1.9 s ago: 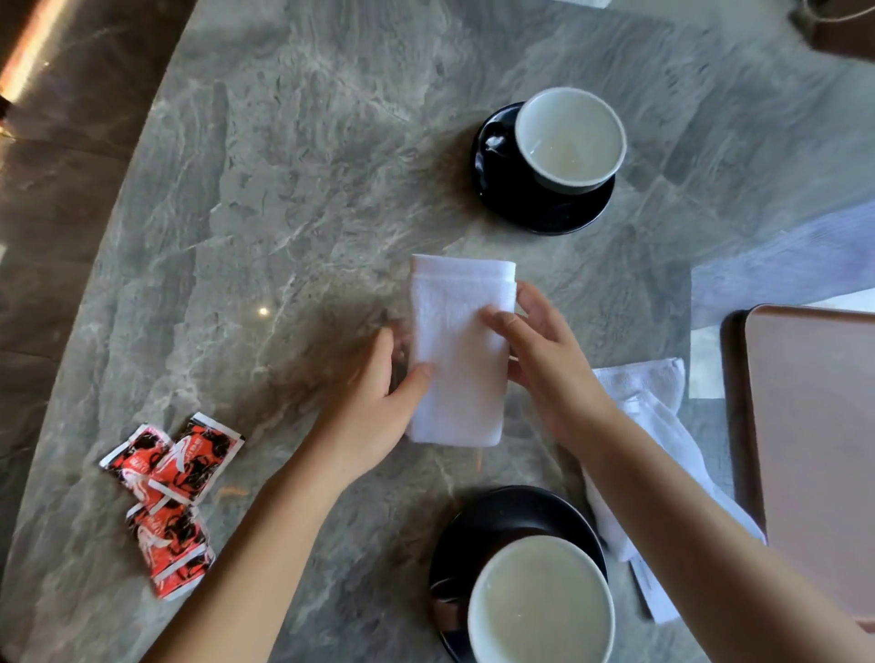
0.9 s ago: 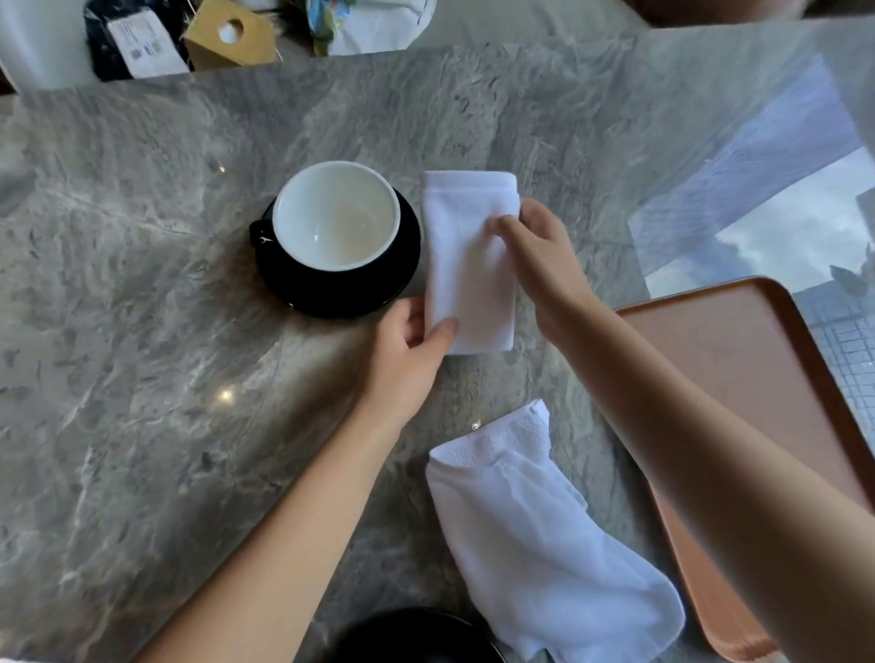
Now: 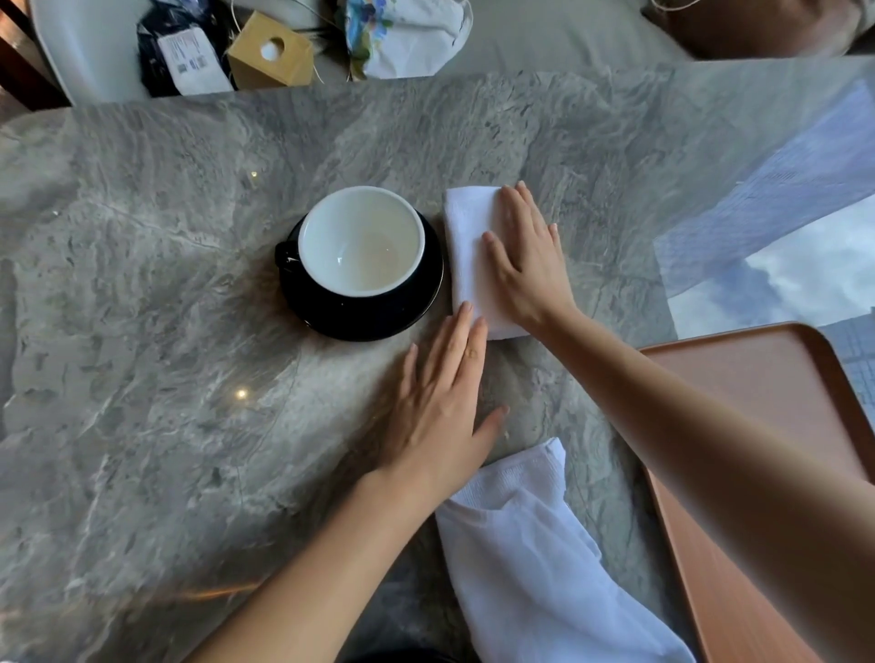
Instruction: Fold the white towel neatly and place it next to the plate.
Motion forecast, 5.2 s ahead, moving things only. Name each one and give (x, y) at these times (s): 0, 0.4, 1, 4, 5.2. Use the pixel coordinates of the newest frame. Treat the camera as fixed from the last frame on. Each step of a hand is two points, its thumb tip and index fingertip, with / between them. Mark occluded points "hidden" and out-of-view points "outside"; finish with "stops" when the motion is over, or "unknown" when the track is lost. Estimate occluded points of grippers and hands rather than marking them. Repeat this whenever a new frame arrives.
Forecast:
white towel: (540, 571) (540, 571) (540, 571) (134, 619) (119, 571)
left hand: (505, 402)/(477, 311) (500, 397)/(469, 309) (489, 472)/(467, 460) outside (8, 595)/outside
right hand: (488, 231)/(508, 184) (480, 229)/(498, 185) (527, 336)/(540, 300) (294, 444)/(272, 463) (161, 492)/(127, 442)

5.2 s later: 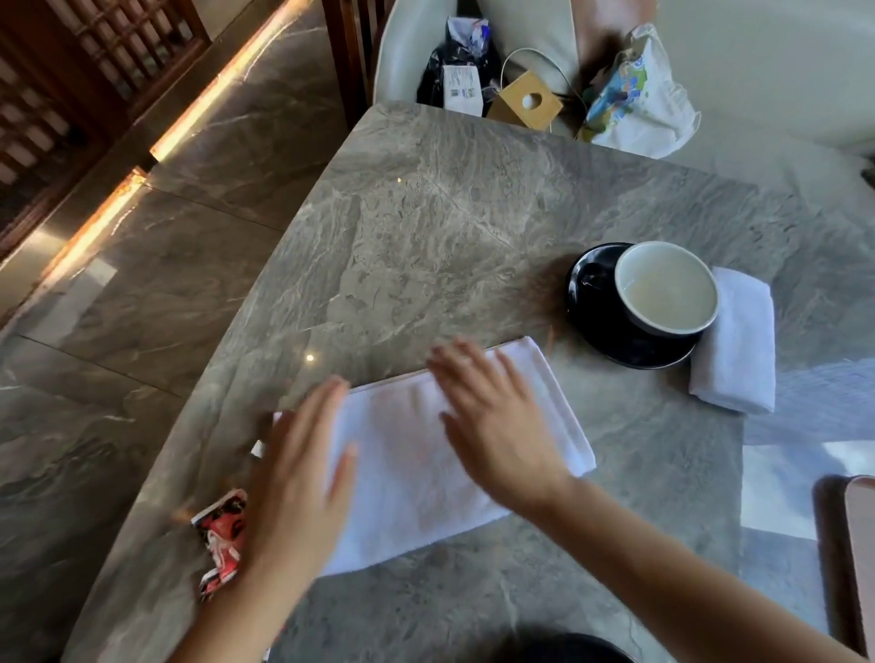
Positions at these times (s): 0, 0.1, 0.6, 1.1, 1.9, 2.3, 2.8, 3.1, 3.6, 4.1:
white towel: (413, 458) (428, 448) (418, 453) (420, 453) (432, 399) (434, 395) (438, 393) (435, 382) (448, 454) (460, 471)
left hand: (346, 438)/(341, 385) (386, 464)/(379, 407) (388, 474)/(355, 418) (389, 470)/(356, 417) (418, 572)/(419, 488) (389, 556)/(401, 496) (405, 563)/(409, 493) (379, 511)/(393, 478) (377, 487)/(391, 479) (400, 411)/(404, 421)
right hand: (447, 412)/(433, 364) (408, 448)/(390, 393) (473, 419)/(478, 359) (481, 439)/(474, 373) (411, 375)/(404, 321) (457, 571)/(446, 509) (481, 520)/(462, 490) (479, 460)/(476, 457) (515, 446)/(500, 466) (534, 407)/(533, 434)

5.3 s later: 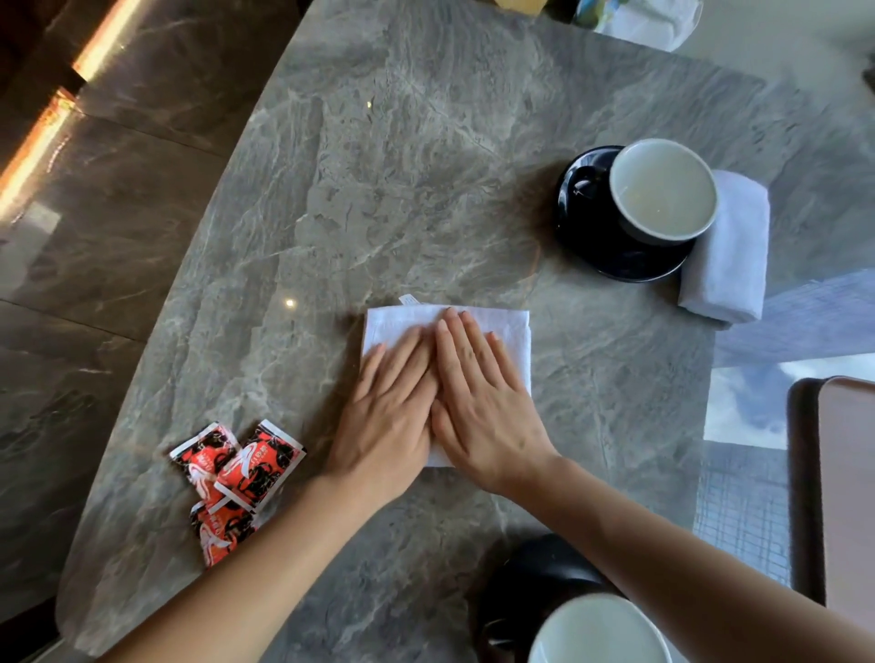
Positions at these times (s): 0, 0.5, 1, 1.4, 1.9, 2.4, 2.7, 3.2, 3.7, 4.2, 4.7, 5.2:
white towel: (446, 383) (448, 385) (450, 384) (446, 381) (477, 382) (497, 400) (487, 397) (500, 382) (507, 402) (502, 393) (511, 401) (512, 403)
left hand: (427, 398)/(438, 348) (426, 401)/(401, 336) (422, 426)/(434, 404) (420, 474)/(428, 423) (453, 445)/(459, 424) (459, 426)/(470, 426) (439, 418)/(430, 414) (524, 492)/(505, 404) (528, 508)/(503, 408) (523, 512)/(506, 422) (476, 443)/(474, 389) (468, 418)/(482, 373)
right hand: (436, 394)/(447, 327) (472, 401)/(494, 326) (494, 455)/(500, 414) (521, 435)/(518, 427) (565, 316)/(549, 305) (524, 293)/(513, 291) (520, 299)/(512, 296) (510, 296)/(506, 295) (458, 319)/(467, 273) (460, 292)/(468, 246) (586, 293)/(576, 273) (563, 365)/(570, 350)

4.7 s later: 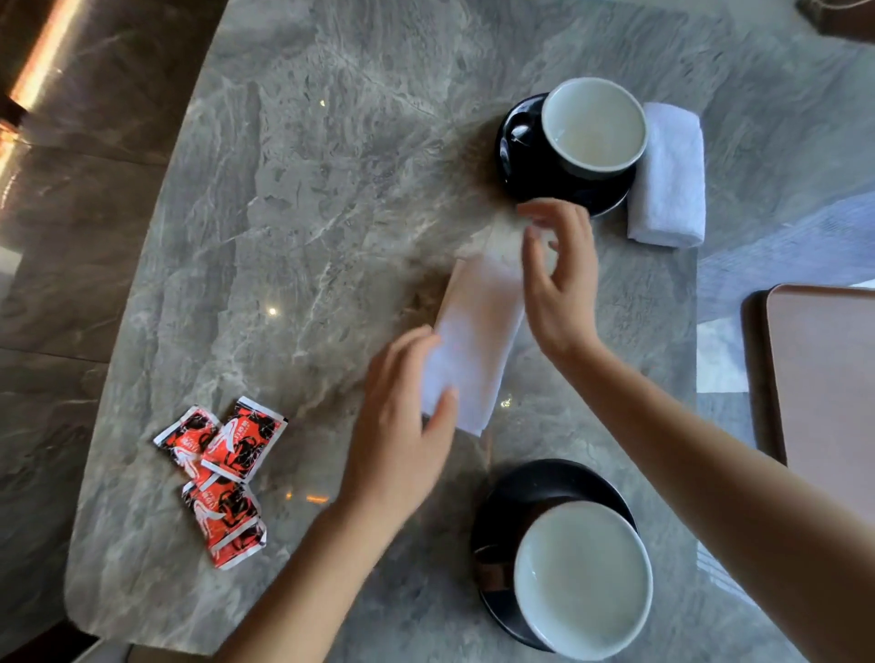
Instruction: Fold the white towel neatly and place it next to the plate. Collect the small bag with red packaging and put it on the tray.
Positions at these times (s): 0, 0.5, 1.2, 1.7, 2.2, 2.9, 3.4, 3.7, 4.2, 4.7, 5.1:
white towel: (473, 342) (474, 344) (456, 348) (474, 343) (488, 350) (678, 395) (745, 557) (735, 583) (693, 576) stops
left hand: (444, 385)/(437, 337) (437, 367)/(446, 325) (445, 303)/(431, 297) (455, 297)/(467, 282) (466, 285)/(487, 283) (631, 314)/(614, 296) (696, 462)/(693, 441) (684, 479)/(683, 465) (698, 457)/(677, 387) (430, 413)/(353, 326) (252, 511)/(155, 463)
right hand: (531, 232)/(519, 214) (520, 305)/(526, 290) (464, 321)/(460, 290) (484, 294)/(475, 281) (508, 282)/(525, 261) (669, 417)/(644, 394) (722, 564)/(724, 511) (712, 590)/(722, 539) (737, 536)/(732, 460) (510, 423)/(522, 319) (291, 456)/(271, 362)

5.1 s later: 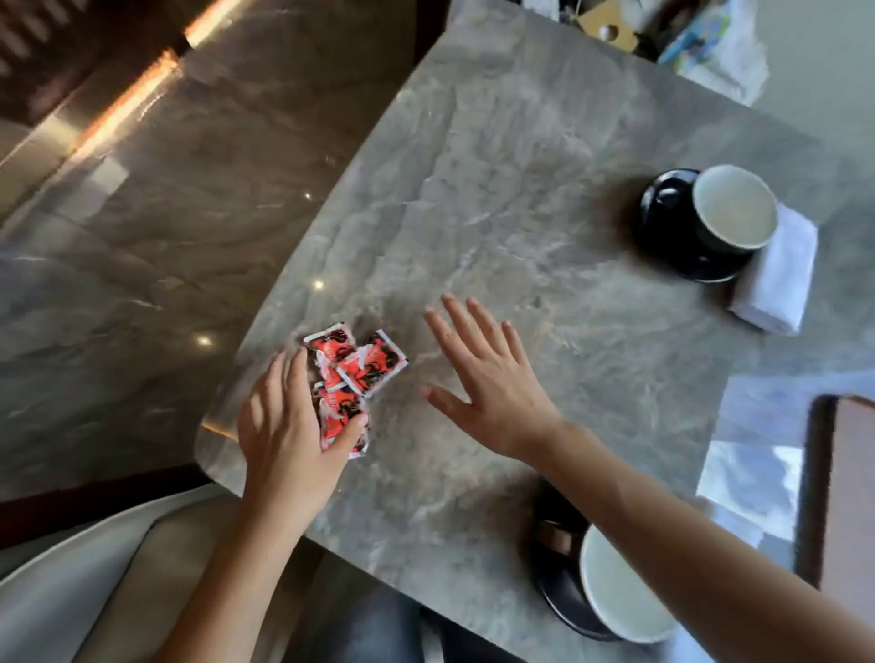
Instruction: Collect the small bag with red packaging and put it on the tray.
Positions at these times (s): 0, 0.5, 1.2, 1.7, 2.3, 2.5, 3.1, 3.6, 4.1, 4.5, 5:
bunch of small red packets: (346, 381) (348, 389) (320, 416) (308, 405) (305, 413) (307, 412) (319, 406) (330, 395) (388, 400) (510, 427) (763, 475)
left hand: (362, 423)/(303, 356) (340, 419)/(314, 397) (302, 388)/(321, 382) (267, 399)/(273, 387) (281, 396)/(291, 392) (277, 392)/(290, 389) (277, 357)/(329, 378) (318, 354)/(343, 352) (388, 362)/(402, 359) (524, 397)/(536, 399) (786, 465)/(771, 458)
right hand: (422, 385)/(430, 306) (379, 368)/(388, 341) (294, 388)/(296, 356) (353, 345)/(361, 330) (312, 371)/(329, 359) (344, 444)/(360, 393) (315, 400)/(293, 366) (306, 339)/(323, 320) (365, 416)/(370, 327) (509, 450)/(503, 363) (820, 471)/(793, 467)

